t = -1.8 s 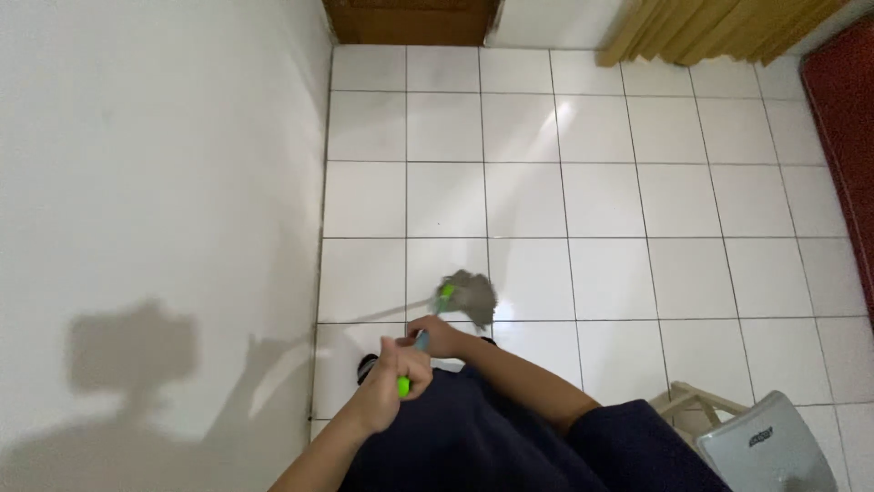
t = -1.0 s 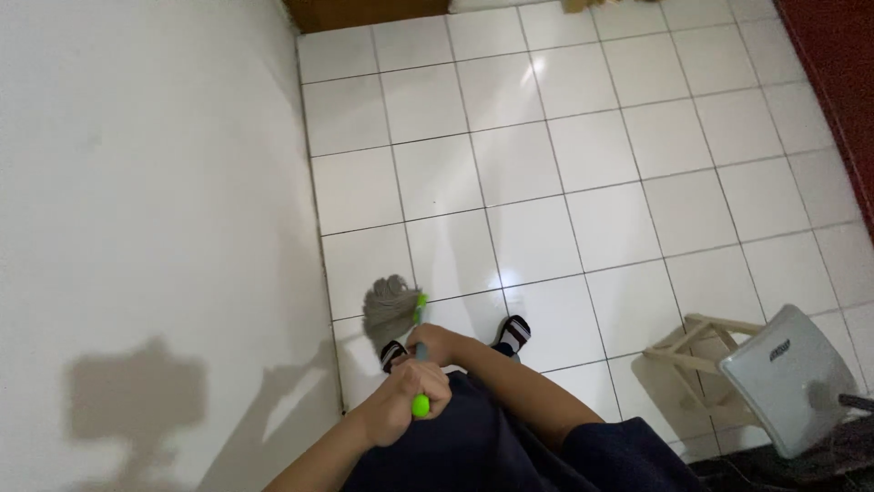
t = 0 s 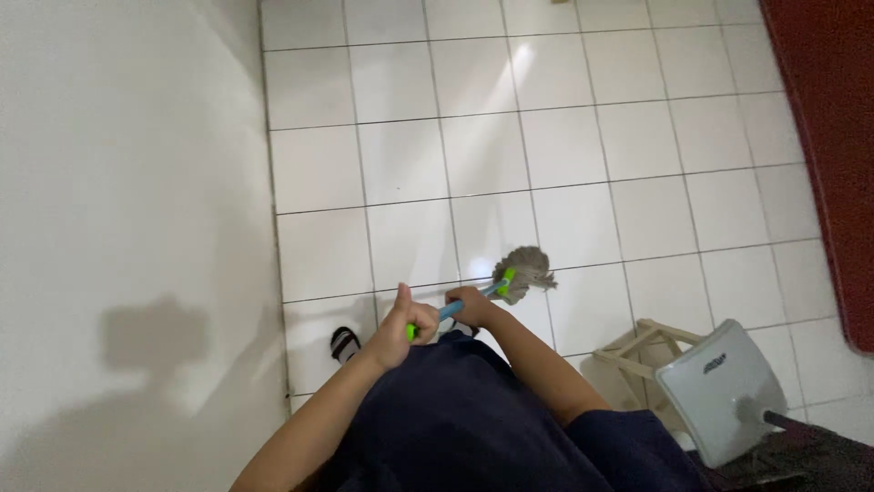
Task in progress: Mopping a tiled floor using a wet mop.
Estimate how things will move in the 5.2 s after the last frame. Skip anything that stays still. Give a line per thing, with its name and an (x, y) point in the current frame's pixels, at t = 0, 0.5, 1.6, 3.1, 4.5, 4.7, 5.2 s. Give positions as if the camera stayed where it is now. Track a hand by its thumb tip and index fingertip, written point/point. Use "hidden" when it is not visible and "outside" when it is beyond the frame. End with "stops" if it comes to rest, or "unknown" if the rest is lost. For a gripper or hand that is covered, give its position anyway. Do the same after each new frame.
gray string mop with blue and green handle: (505, 283) (333, 314) (564, 242) (379, 232) (388, 144) (302, 141) (328, 143)
left hand: (398, 286)/(407, 339) (295, 409)/(313, 449) (470, 238)/(465, 289) (333, 283)/(325, 309) (401, 141)/(381, 197) (373, 160)/(344, 201) (375, 178)/(342, 200)
right hand: (450, 313)/(448, 307) (315, 363)/(329, 359) (495, 274)/(502, 274) (380, 279)/(378, 274) (375, 213)/(381, 211) (318, 210)/(328, 204) (351, 216)/(360, 212)

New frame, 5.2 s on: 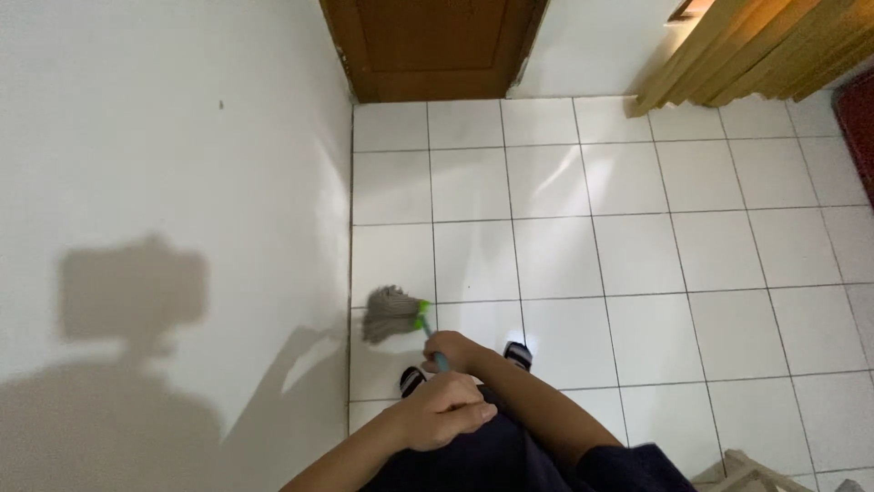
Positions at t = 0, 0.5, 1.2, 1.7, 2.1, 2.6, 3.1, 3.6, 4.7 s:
gray string mop with blue and green handle: (419, 316) (572, 290) (551, 274) (381, 259) (400, 256) (559, 249) (626, 242) (464, 213) (563, 194)
left hand: (490, 410)/(452, 432) (577, 322)/(544, 344) (537, 295)/(515, 320) (458, 320)/(428, 345) (468, 322)/(440, 341) (545, 253)/(529, 283) (580, 236)/(553, 267) (498, 243)/(478, 273) (562, 205)/(535, 231)
right hand: (425, 370)/(434, 364) (544, 326)/(538, 325) (507, 317)/(504, 312) (378, 320)/(387, 315) (402, 320)/(414, 316) (524, 287)/(527, 290) (549, 276)/(546, 265) (442, 270)/(443, 271) (519, 240)/(527, 244)

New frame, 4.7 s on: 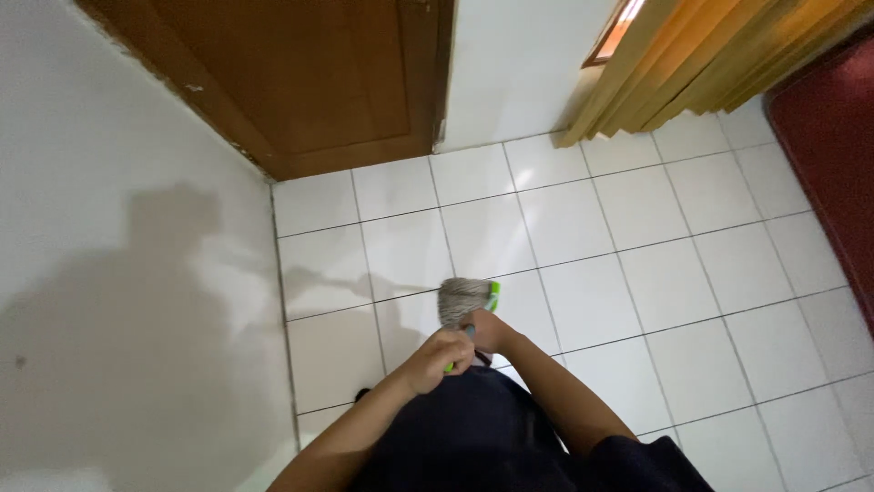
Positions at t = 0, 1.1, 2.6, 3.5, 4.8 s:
gray string mop with blue and green handle: (486, 299) (331, 289) (514, 223) (249, 231) (491, 179)
left hand: (473, 344)/(447, 376) (368, 342)/(356, 371) (454, 233)/(447, 279) (314, 265)/(287, 282) (424, 199)/(407, 242)
right hand: (453, 338)/(463, 339) (341, 343)/(353, 338) (480, 269)/(482, 270) (280, 298)/(301, 289) (438, 241)/(453, 242)

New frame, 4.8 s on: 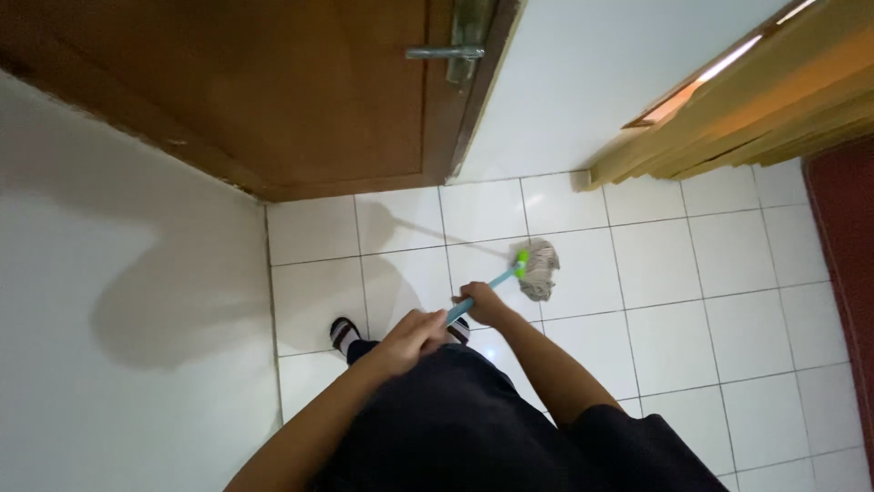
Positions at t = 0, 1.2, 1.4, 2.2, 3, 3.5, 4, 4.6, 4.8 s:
gray string mop with blue and green handle: (520, 267) (346, 204) (412, 186) (497, 205) (267, 237) (395, 215) (554, 254) (376, 251) (303, 252)
left hand: (443, 312)/(416, 357) (357, 283)/(342, 304) (406, 277)/(394, 291) (404, 244)/(401, 292) (284, 293)/(295, 340) (417, 279)/(404, 320) (456, 266)/(447, 313) (342, 292)/(340, 343) (298, 304)/(286, 350)
right hand: (449, 302)/(465, 305) (351, 273)/(359, 268) (398, 257)/(407, 258) (442, 263)/(457, 268) (290, 318)/(303, 307) (397, 282)/(410, 273) (483, 282)/(494, 283) (362, 298)/(374, 295) (315, 308)/(330, 298)

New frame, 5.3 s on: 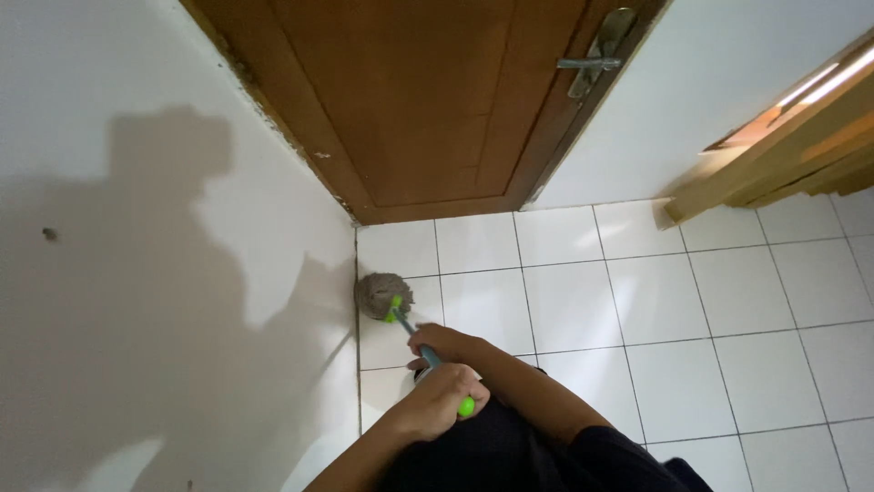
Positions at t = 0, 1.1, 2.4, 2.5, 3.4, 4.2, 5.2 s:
gray string mop with blue and green handle: (395, 310) (638, 341) (472, 333) (504, 338) (563, 377) (370, 420) (661, 472)
left hand: (473, 373)/(452, 414) (591, 358)/(567, 407) (524, 430)/(491, 446) (544, 431)/(520, 447) (548, 479)/outside outside outside
right hand: (411, 371)/(419, 359) (568, 364)/(566, 361) (458, 377)/(469, 371) (492, 378)/(492, 375) (502, 406)/(512, 406) (407, 462)/(407, 459) (588, 471)/(597, 471)

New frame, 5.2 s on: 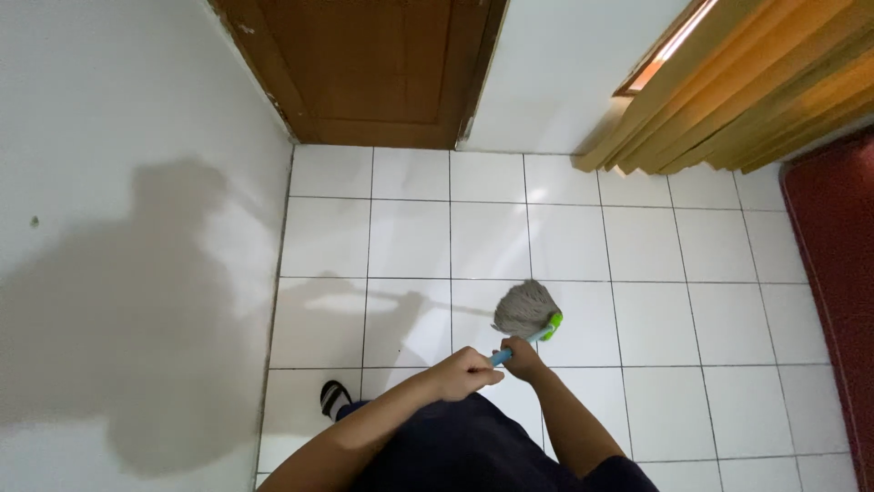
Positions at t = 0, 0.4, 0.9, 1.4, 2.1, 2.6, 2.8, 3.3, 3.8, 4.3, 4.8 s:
gray string mop with blue and green handle: (542, 327) (463, 305) (258, 293) (370, 314) (544, 378) (423, 356) (335, 367) (290, 389) (443, 397) (546, 424) (396, 434)
left hand: (501, 379)/(465, 390) (417, 361)/(387, 387) (335, 364)/(301, 390) (402, 415)/(365, 428) (475, 404)/(448, 426) (391, 423)/(357, 450) (357, 436)/(323, 470) (361, 458)/(327, 487) outside (472, 474)/outside outside
right hand: (494, 354)/(502, 355) (414, 345)/(424, 347) (284, 346)/(292, 338) (370, 362)/(386, 362) (477, 385)/(487, 387) (393, 395)/(395, 388) (338, 394)/(334, 392) (310, 432)/(322, 425) (431, 435)/(442, 435) (482, 428)/(488, 426) (360, 454)/(367, 451)

